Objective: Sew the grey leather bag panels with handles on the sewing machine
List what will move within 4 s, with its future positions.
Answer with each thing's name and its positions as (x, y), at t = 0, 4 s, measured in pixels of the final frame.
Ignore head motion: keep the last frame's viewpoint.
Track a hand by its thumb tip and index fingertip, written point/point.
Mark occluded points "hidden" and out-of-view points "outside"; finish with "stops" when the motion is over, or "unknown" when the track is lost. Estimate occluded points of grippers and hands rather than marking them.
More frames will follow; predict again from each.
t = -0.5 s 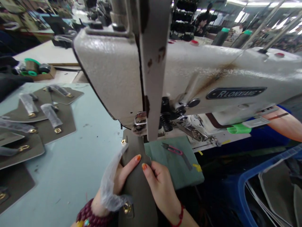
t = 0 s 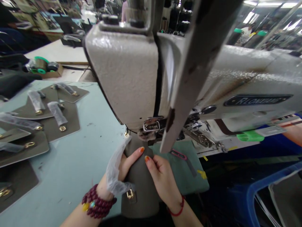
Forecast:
grey leather bag panel with wrapped handle: (140, 177) (131, 153)
left hand: (142, 145)/(137, 137) (136, 136)/(138, 130)
right hand: (147, 157)/(150, 171) (140, 143)/(141, 155)

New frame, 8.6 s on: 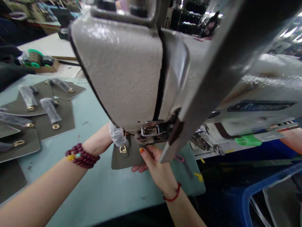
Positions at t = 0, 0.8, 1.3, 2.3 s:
grey leather bag panel with wrapped handle: (131, 150) (125, 151) (120, 141) (114, 152)
right hand: (140, 148)/(140, 157) (141, 151)/(138, 168) (143, 144)/(137, 153) (150, 150)/(149, 162)

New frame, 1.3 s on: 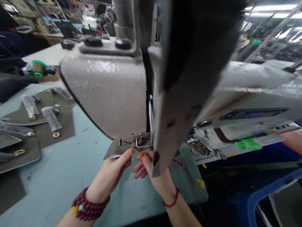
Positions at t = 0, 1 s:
grey leather bag panel with wrapped handle: (119, 148) (113, 160)
left hand: (134, 150)/(132, 160) (149, 162)/(145, 155)
right hand: (141, 151)/(136, 160) (149, 156)/(148, 169)

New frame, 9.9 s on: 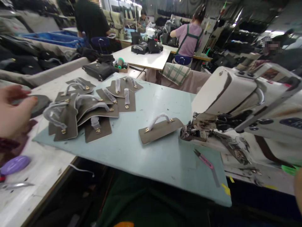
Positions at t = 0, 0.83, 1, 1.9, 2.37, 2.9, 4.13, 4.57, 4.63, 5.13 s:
grey leather bag panel with wrapped handle: (63, 120) hidden hidden (180, 201) (178, 202) (188, 220) outside (186, 225) outside (167, 224)

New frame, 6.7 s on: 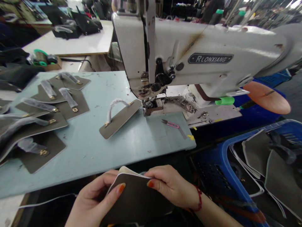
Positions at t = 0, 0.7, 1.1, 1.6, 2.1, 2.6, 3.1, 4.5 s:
grey leather bag panel with wrapped handle: (136, 199) (133, 200) (134, 196) (133, 198) (132, 187) (101, 155) (113, 154) (136, 109)
left hand: (124, 183)/(121, 189) (127, 184)/(126, 189) (125, 180)/(125, 181) (130, 181)/(133, 186) (128, 177)/(131, 184) (106, 193)/(115, 179) (131, 163)/(130, 151) (141, 104)/(143, 104)
right hand: (148, 182)/(141, 184) (136, 179)/(131, 183) (137, 175)/(131, 179) (134, 178)/(127, 180) (129, 169)/(136, 176) (161, 152)/(154, 155) (132, 161)/(123, 163) (144, 109)/(142, 119)

